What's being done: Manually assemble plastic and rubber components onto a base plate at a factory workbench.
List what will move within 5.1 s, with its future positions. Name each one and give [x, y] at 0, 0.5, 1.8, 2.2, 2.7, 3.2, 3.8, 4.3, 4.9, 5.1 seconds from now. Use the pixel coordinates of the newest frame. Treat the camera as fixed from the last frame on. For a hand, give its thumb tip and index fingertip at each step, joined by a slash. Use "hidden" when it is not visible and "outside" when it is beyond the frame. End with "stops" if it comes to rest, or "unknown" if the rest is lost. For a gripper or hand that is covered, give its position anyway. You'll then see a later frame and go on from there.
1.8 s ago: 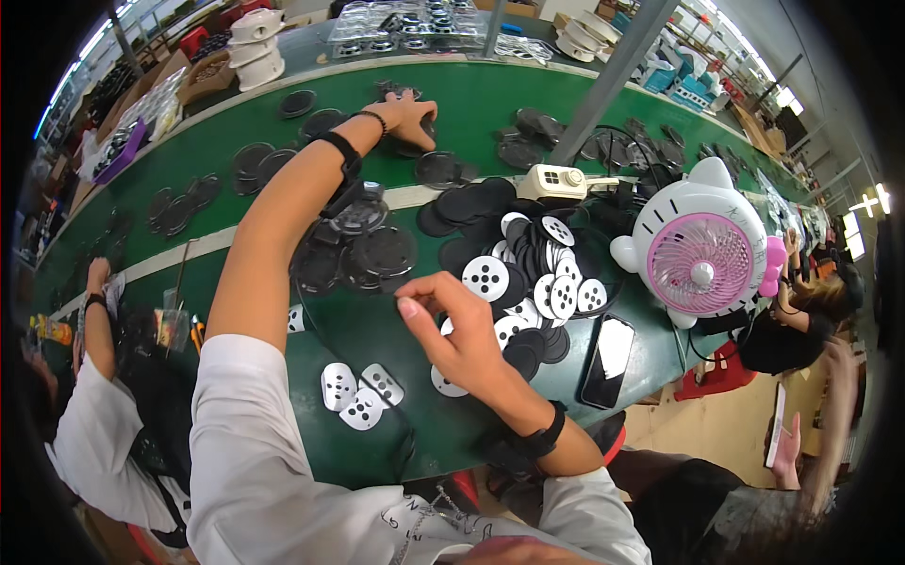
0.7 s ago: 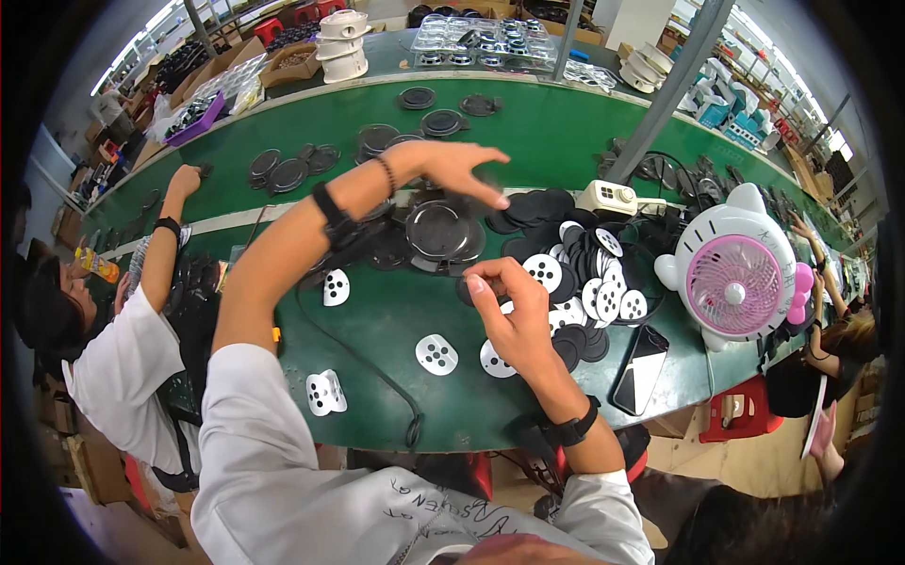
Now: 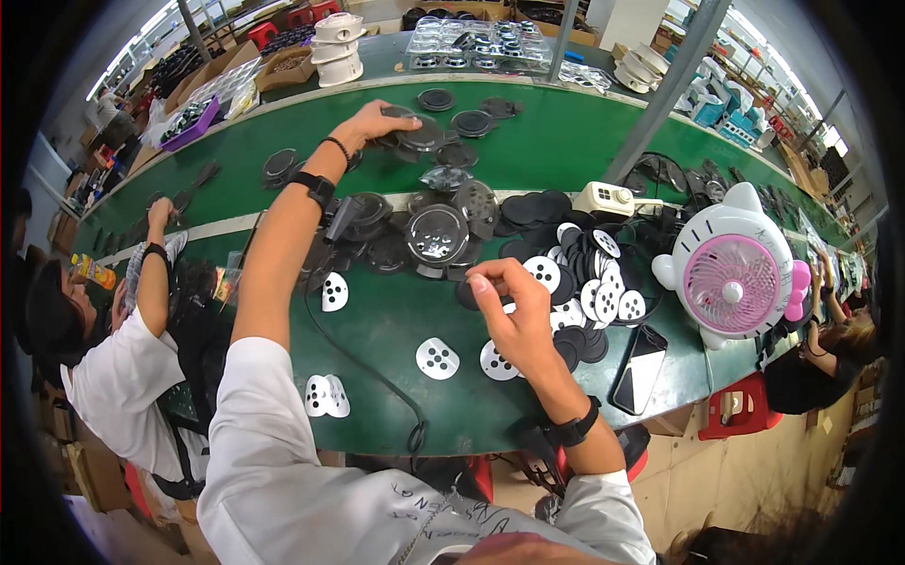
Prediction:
smoky round plastic base plate: [416, 133] [380, 230] [380, 230] [380, 230] [380, 230] [380, 230] hidden hidden hidden hidden
smoky round plastic base plate: [281, 165] [281, 165] [343, 151] [357, 138] [356, 287] stops
smoky round plastic base plate: hidden hidden [380, 170] [380, 170] [422, 163] [456, 138] [421, 266] [421, 266] hidden hidden
smoky round plastic base plate: hidden hidden [478, 189] [478, 189] [478, 189] [478, 189] [478, 189] [464, 171] hidden hidden
left hand: [421, 129]/[397, 116] [414, 164]/[401, 138] [362, 146]/[320, 138] [366, 148]/[358, 120] [454, 153]/[414, 122] [467, 128]/[451, 120] [509, 182]/[505, 149] [461, 140]/[459, 123] [411, 186]/[411, 171] [420, 180]/[415, 157]
right hand: [474, 281]/[476, 277] [474, 277]/[474, 275] [474, 278]/[474, 276] [477, 279]/[476, 275] [475, 277]/[477, 275] [474, 281]/[476, 278] [462, 288]/[466, 283] [468, 281]/[472, 280] [449, 300]/[456, 278] [444, 321]/[454, 295]

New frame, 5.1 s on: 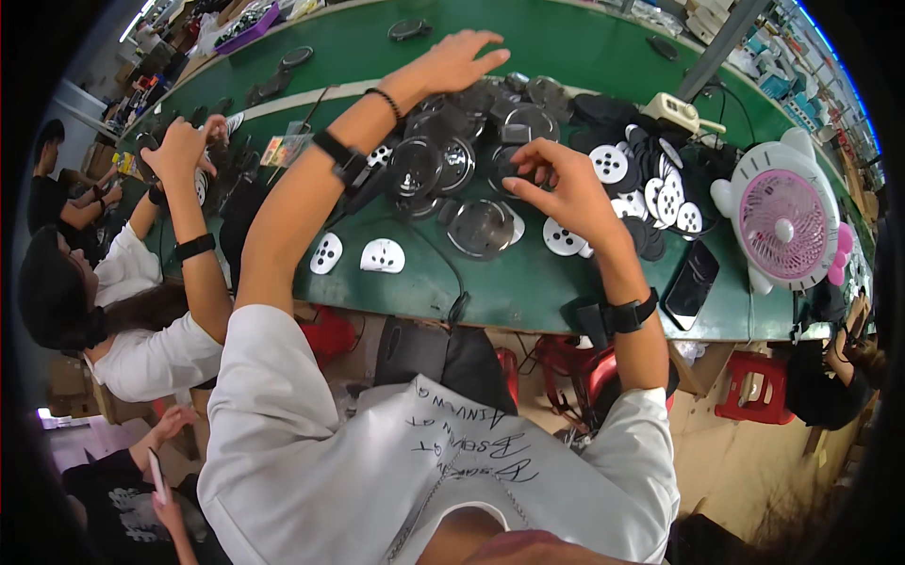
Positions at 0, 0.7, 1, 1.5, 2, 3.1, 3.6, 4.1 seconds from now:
smoky round plastic base plate: [481, 227] [482, 213] [491, 210] [479, 232] [461, 264] stops
white backing paper with holes: [516, 226] [514, 227] [513, 228] [511, 229] [508, 213] [512, 185] hidden hidden
white backing paper with holes: [382, 256] [382, 256] [382, 256] [382, 256] [359, 252] [340, 137] hidden hidden
white backing paper with holes: [327, 253] [327, 253] [327, 253] [327, 253] [321, 254] [329, 134] hidden hidden
right hand: [513, 183]/[525, 161] [488, 234]/[467, 183] [495, 223]/[475, 175] [486, 252]/[472, 240] [504, 228]/[500, 197] [504, 177]/[511, 160] [444, 326]/[442, 309] [561, 340]/[549, 296]

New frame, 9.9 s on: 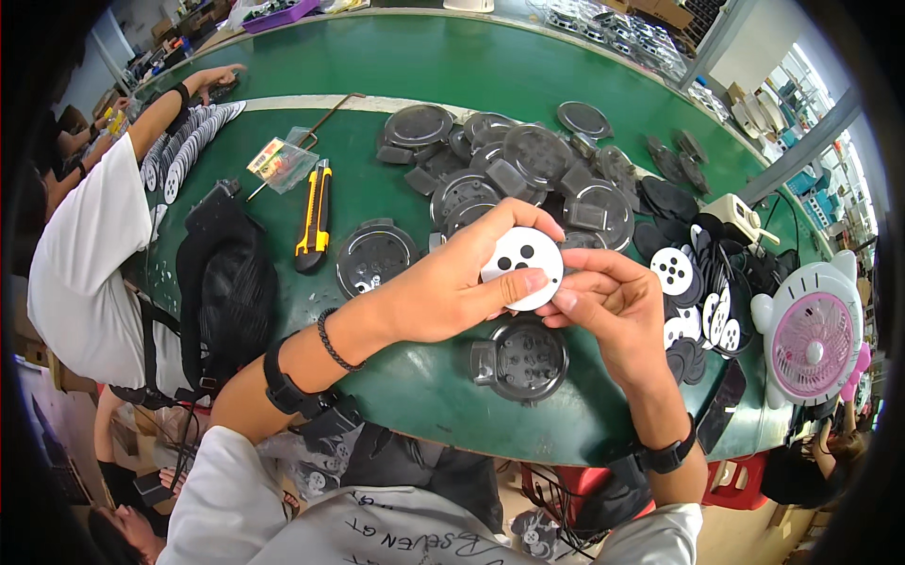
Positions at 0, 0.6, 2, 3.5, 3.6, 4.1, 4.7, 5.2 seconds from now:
smoky round plastic base plate: [526, 360] [526, 360] [477, 416] [614, 226] [618, 232] [633, 259] [614, 249] [614, 250]
black round rubber pad: [525, 267] [534, 281] [684, 219] [623, 278] [622, 283] [636, 289] [616, 264] [617, 262]
white backing paper with holes: [522, 267] [536, 285] [562, 346] stops
left hand: [547, 277]/[552, 235] [552, 312]/[545, 257] [454, 460]/[449, 413] [537, 246]/[541, 205] [539, 253]/[545, 214] [543, 269]/[554, 247] [549, 273]/[541, 238] [549, 271]/[537, 237]
right hand: [561, 295]/[554, 256] [560, 296]/[592, 260] [667, 231]/[694, 182] [643, 294]/[667, 284] [642, 298]/[663, 291] [636, 307]/[661, 306] [638, 286]/[661, 252] [640, 272]/[666, 266]

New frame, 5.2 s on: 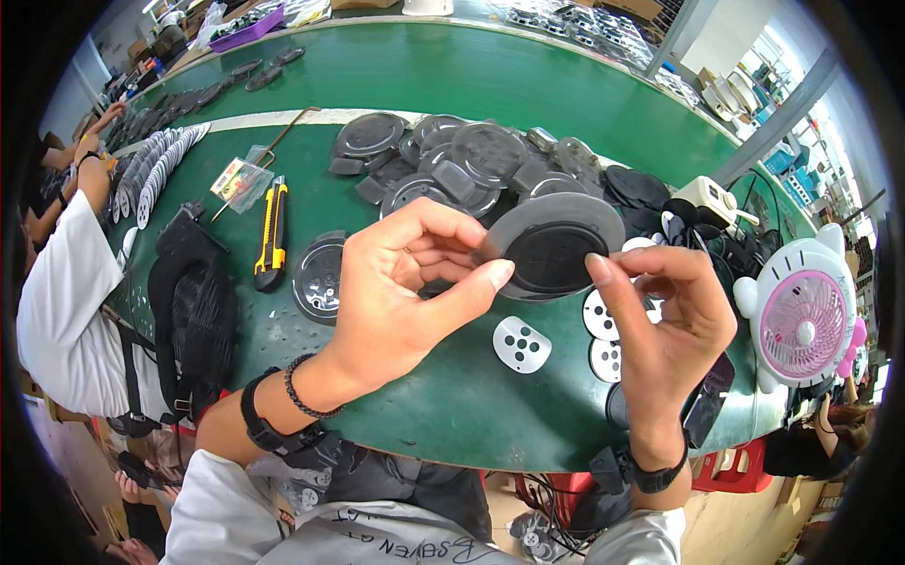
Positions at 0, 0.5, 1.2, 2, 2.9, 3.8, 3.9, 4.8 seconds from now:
smoky round plastic base plate: [553, 244] [558, 253] [555, 59] stops
black round rubber pad: [554, 257] [559, 259] [555, 59] stops
black round rubber pad: hidden hidden hidden [569, 300] [527, 281] [532, 259] [533, 290] [676, 232]
white backing paper with holes: hidden hidden hidden [569, 300] [527, 281] [529, 260] [537, 292] [484, 360]
left hand: [495, 273]/[478, 238] [498, 274]/[487, 242] [518, 131]/[479, 102] [540, 311]/[542, 270] [531, 280]/[542, 230] [532, 268]/[504, 202] [562, 331]/[542, 258] [468, 235]/[453, 200]
right hand: [597, 266]/[626, 256] [598, 247]/[618, 221] [599, 243]/[605, 230] [577, 283]/[583, 273] [580, 302]/[570, 260] [578, 277]/[600, 244] [566, 288]/[594, 255] [662, 239]/[668, 211]

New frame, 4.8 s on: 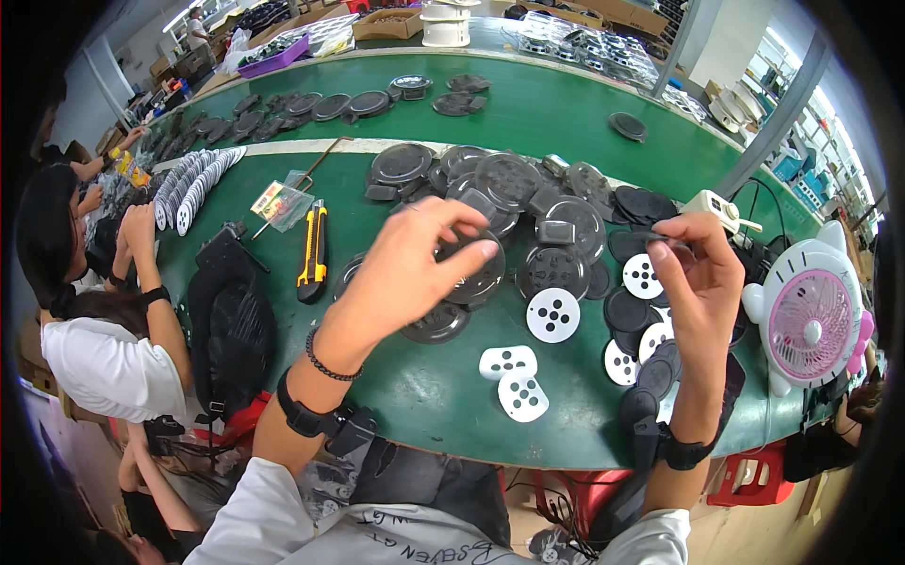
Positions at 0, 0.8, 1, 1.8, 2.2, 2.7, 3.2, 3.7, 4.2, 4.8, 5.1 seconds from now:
smoky round plastic base plate: [470, 268] [511, 210] [537, 218] [591, 262] [591, 275] [585, 275] [580, 260] [578, 265] [577, 263] [591, 143] [591, 143]
black round rubber pad: [670, 242] [588, 279] [577, 309] [587, 301] [593, 304] [594, 294] [580, 275] [579, 276] [578, 266] [592, 141] [592, 141]
left hand: [490, 252]/[478, 222] [483, 235]/[485, 191] [486, 235]/[488, 197] [522, 286]/[531, 262] [523, 291]/[532, 270] [523, 296]/[529, 273] [529, 291]/[528, 270] [532, 295]/[531, 278] [530, 267]/[534, 263] [537, 227]/[518, 186] [526, 270]/[521, 233]
right hand: [658, 248]/[662, 224] [593, 303]/[609, 251] [597, 317]/[606, 295] [612, 319]/[625, 309] [613, 320]/[629, 307] [611, 310]/[626, 295] [616, 289]/[649, 250] [617, 280]/[660, 267] [633, 244]/[640, 229] [584, 284]/[600, 255] [616, 324]/[627, 287]

